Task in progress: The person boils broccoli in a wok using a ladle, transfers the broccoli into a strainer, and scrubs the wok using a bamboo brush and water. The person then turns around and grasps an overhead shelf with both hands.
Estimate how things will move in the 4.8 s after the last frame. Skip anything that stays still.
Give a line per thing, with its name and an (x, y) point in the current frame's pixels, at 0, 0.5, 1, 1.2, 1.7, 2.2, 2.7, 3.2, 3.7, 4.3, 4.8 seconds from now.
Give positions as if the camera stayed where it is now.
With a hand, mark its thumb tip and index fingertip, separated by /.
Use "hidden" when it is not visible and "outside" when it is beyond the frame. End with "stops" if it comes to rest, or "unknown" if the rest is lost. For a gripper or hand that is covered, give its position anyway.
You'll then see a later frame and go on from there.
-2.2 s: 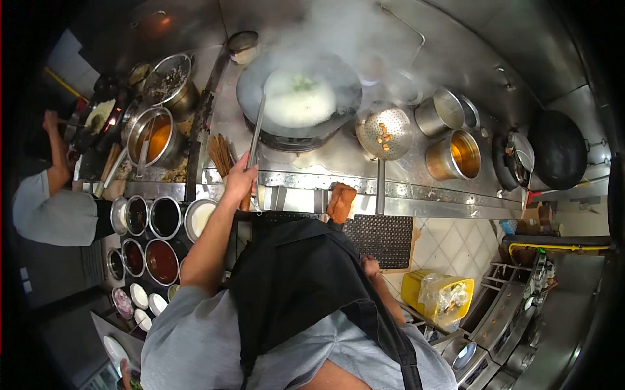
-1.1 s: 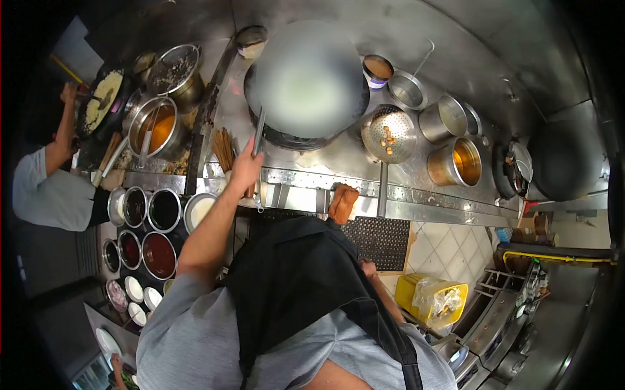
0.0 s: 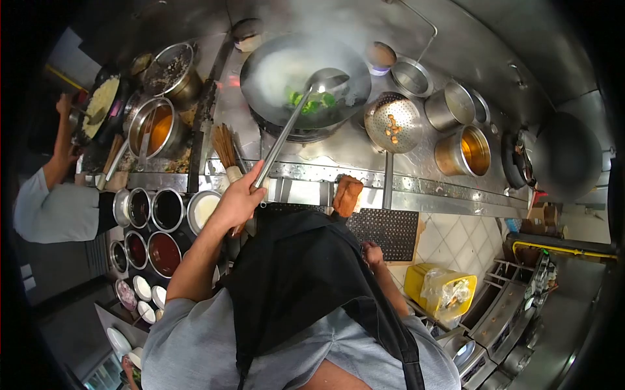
long steel ladle with wooden grip: (285, 134) (284, 118) (259, 109) (261, 128) (256, 137) (277, 124) (275, 131) stops
orange cloth: (347, 195) (347, 195) (347, 195) (346, 193) (368, 187) (347, 207) (343, 210) stops
green broccoli florets: (311, 100) (285, 87) (303, 83) (303, 83) hidden hidden hidden hidden hidden hidden hidden
left hand: (264, 193)/(260, 165) (274, 155)/(271, 130) (261, 146)/(251, 126) (260, 171)/(252, 151) (220, 211)/(219, 178) (267, 167)/(263, 144) (271, 191)/(262, 173) stops
right hand: (365, 244)/(361, 245) (364, 254)/(361, 253) (347, 203)/(355, 198) (345, 197)/(357, 194) (378, 178)/(360, 169) (358, 200)/(343, 194) (353, 203)/(338, 199) stops

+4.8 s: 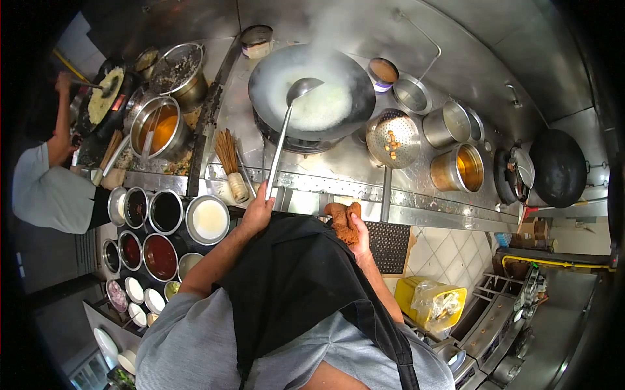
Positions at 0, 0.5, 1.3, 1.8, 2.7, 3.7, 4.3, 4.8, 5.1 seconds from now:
long steel ladle with wooden grip: (281, 139) (276, 140) (289, 118) (257, 125) (260, 125) (322, 145) (483, 131) (342, 102) (266, 134)
large black wok: (311, 94) (311, 94) (311, 94) (311, 94) (313, 93) (360, 144) (394, 131) (348, 125) (315, 106)
orange cloth: (344, 221) (346, 221) (344, 214) (343, 214) (303, 150) (367, 217) (402, 205) (362, 203) (329, 172)
green broccoli florets: hidden hidden (316, 84) (297, 110) (297, 89) (366, 145) (394, 147) (389, 148) (389, 148)
left hand: (272, 199)/(265, 182) (256, 202)/(251, 181) (272, 148)/(271, 127) (225, 174)/(231, 147) (262, 163)/(251, 147) (268, 205)/(285, 165) (480, 130)/(484, 114) (278, 139)/(308, 104) (253, 204)/(242, 172)
right hand: (354, 215)/(339, 211) (357, 215)/(341, 211) (355, 206)/(339, 204) (354, 204)/(337, 203) (306, 139)/(301, 140) (376, 207)/(367, 205) (413, 194)/(401, 193) (366, 188)/(357, 189) (330, 159)/(323, 160)

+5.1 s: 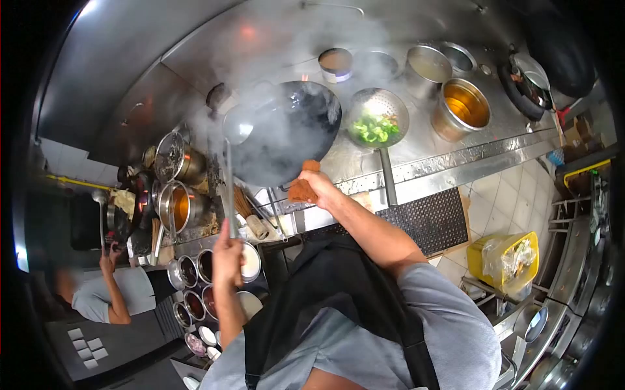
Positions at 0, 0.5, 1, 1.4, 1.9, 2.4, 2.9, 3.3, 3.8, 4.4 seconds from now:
long steel ladle with wooden grip: (229, 185) (395, 124) (453, 124) (418, 99) (288, 119) (390, 80) (395, 80) (394, 78) (326, 123) (256, 290)
large black wok: (279, 133) (277, 120) stops
orange cloth: (304, 186) (358, 206) (443, 284) (446, 248) (449, 243) (454, 252) (454, 254) (457, 249) (452, 243) (426, 257)
left hand: (241, 241)/(227, 220) (369, 177)/(374, 143) (441, 149)/(438, 129) (401, 128)/(406, 115) (294, 164)/(280, 140) (390, 92)/(390, 94) (395, 90)/(394, 91) (393, 88)/(392, 89) (328, 152)/(324, 138) (292, 328)/(269, 308)
right hand: (298, 175)/(295, 178) (348, 184)/(344, 174) (444, 274)/(444, 280) (442, 240)/(442, 243) (443, 237)/(443, 240) (452, 243)/(451, 248) (449, 250)/(447, 253) (453, 241)/(453, 246) (445, 246)/(445, 244) (416, 265)/(416, 261)

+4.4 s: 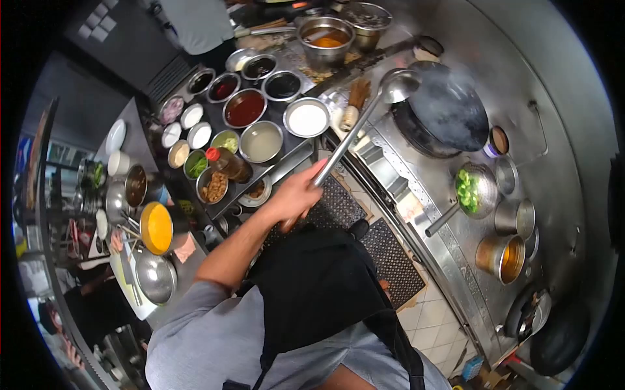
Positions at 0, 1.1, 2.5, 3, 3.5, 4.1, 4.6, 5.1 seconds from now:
long steel ladle with wooden grip: (350, 138) (228, 188) (392, 108) (364, 99) (275, 125) (270, 134) (274, 131) (268, 129)
orange cloth: (385, 288) (381, 268) (402, 192) (378, 180) (316, 147) (310, 145) stops
left hand: (318, 195)/(326, 160) (217, 232)/(220, 212) (371, 144)/(368, 129) (322, 156)/(326, 128) (247, 176)/(250, 151) (236, 185)/(241, 158) (241, 178)/(247, 153) (240, 167)/(245, 152)
right hand: (375, 283)/(375, 281) (371, 267)/(370, 269) (401, 186)/(403, 180) (376, 174)/(380, 169) (312, 137)/(319, 139) stops

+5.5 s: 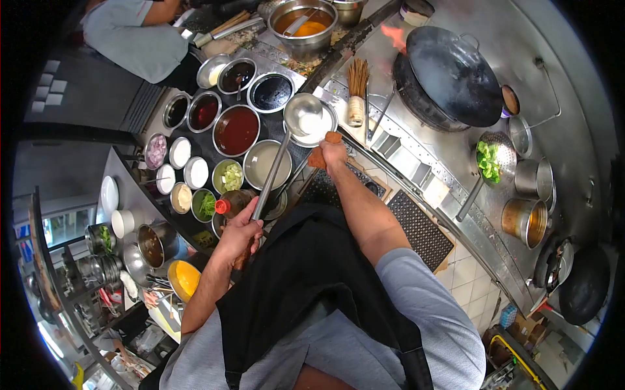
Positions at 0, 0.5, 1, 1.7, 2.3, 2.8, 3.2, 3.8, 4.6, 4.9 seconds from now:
long steel ladle with wooden grip: (276, 164) (277, 164) (316, 122) (453, 95) (448, 88) (436, 74) (424, 58) (436, 57) (436, 82) (432, 90)
orange cloth: (321, 153) (322, 153) (427, 200) (438, 188) (438, 188) (438, 188) (438, 188) (439, 189) (438, 121) (446, 130)
perforated steel strainer with handle: (496, 159) (496, 159) (496, 159) (496, 159) (502, 164) (509, 108) (533, 137) (506, 158) stops
green broccoli florets: (487, 160) (487, 160) (487, 160) (487, 160) (498, 163) (505, 114) (459, 75) (459, 75) (463, 80) (458, 81)
left hand: (262, 224)/(258, 199) (260, 223)/(257, 199) (270, 186)/(273, 161) (432, 118)/(432, 100) (425, 113)/(423, 94) (415, 101)/(416, 82) (402, 92)/(401, 72) (394, 72)/(412, 58) (400, 114)/(407, 91) (392, 103)/(407, 86)
right hand: (321, 144)/(326, 141) (320, 143)/(327, 140) (430, 191)/(434, 190) (438, 209)/(444, 206) (480, 196)/(479, 194) (484, 160)/(488, 160) (492, 174)/(497, 174) (447, 198)/(454, 194) (447, 112)/(437, 110) (457, 123)/(447, 118)

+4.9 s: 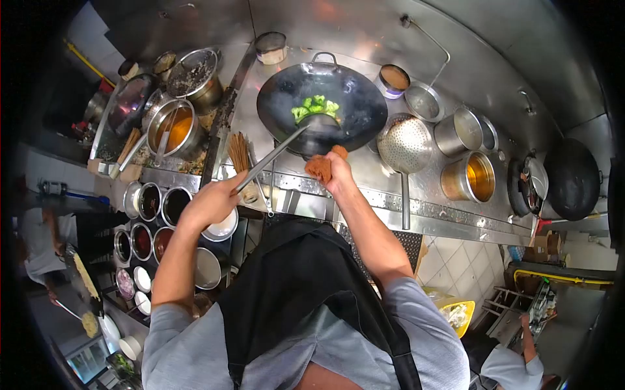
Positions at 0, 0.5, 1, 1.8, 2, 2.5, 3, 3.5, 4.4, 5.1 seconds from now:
long steel ladle with wooden grip: (269, 158) (276, 161) (277, 160) (274, 160) (285, 151) (283, 155) (279, 162) (239, 138) (302, 143) (310, 172)
large black wok: (322, 109) (322, 116) (322, 121) (321, 121) (321, 113) (321, 110) (320, 112) (326, 121) (326, 120) (338, 139)
orange cloth: (322, 166) (326, 175) (327, 189) (328, 187) (322, 175) (323, 170) (325, 172) (335, 191) (333, 189) (346, 224)
green broccoli florets: (315, 108) (317, 107) (325, 103) (321, 112) (321, 106) (320, 112) (323, 116) (327, 115) (341, 103) (361, 130)
left hand: (237, 198)/(245, 171) (235, 216)/(242, 184) (241, 219)/(246, 189) (226, 220)/(235, 189) (254, 199)/(259, 173) (246, 208)/(252, 180) (239, 214)/(246, 186) (208, 194)/(211, 164) (272, 174)/(277, 168) (266, 213)/(284, 196)
right hand: (326, 155)/(317, 155) (330, 164)/(320, 165) (331, 179)/(324, 177) (332, 173)/(321, 174) (326, 165)/(317, 165) (327, 160)/(318, 161) (328, 162)/(319, 163) (340, 178)/(331, 177) (335, 173)/(327, 175) (347, 213)/(349, 203)

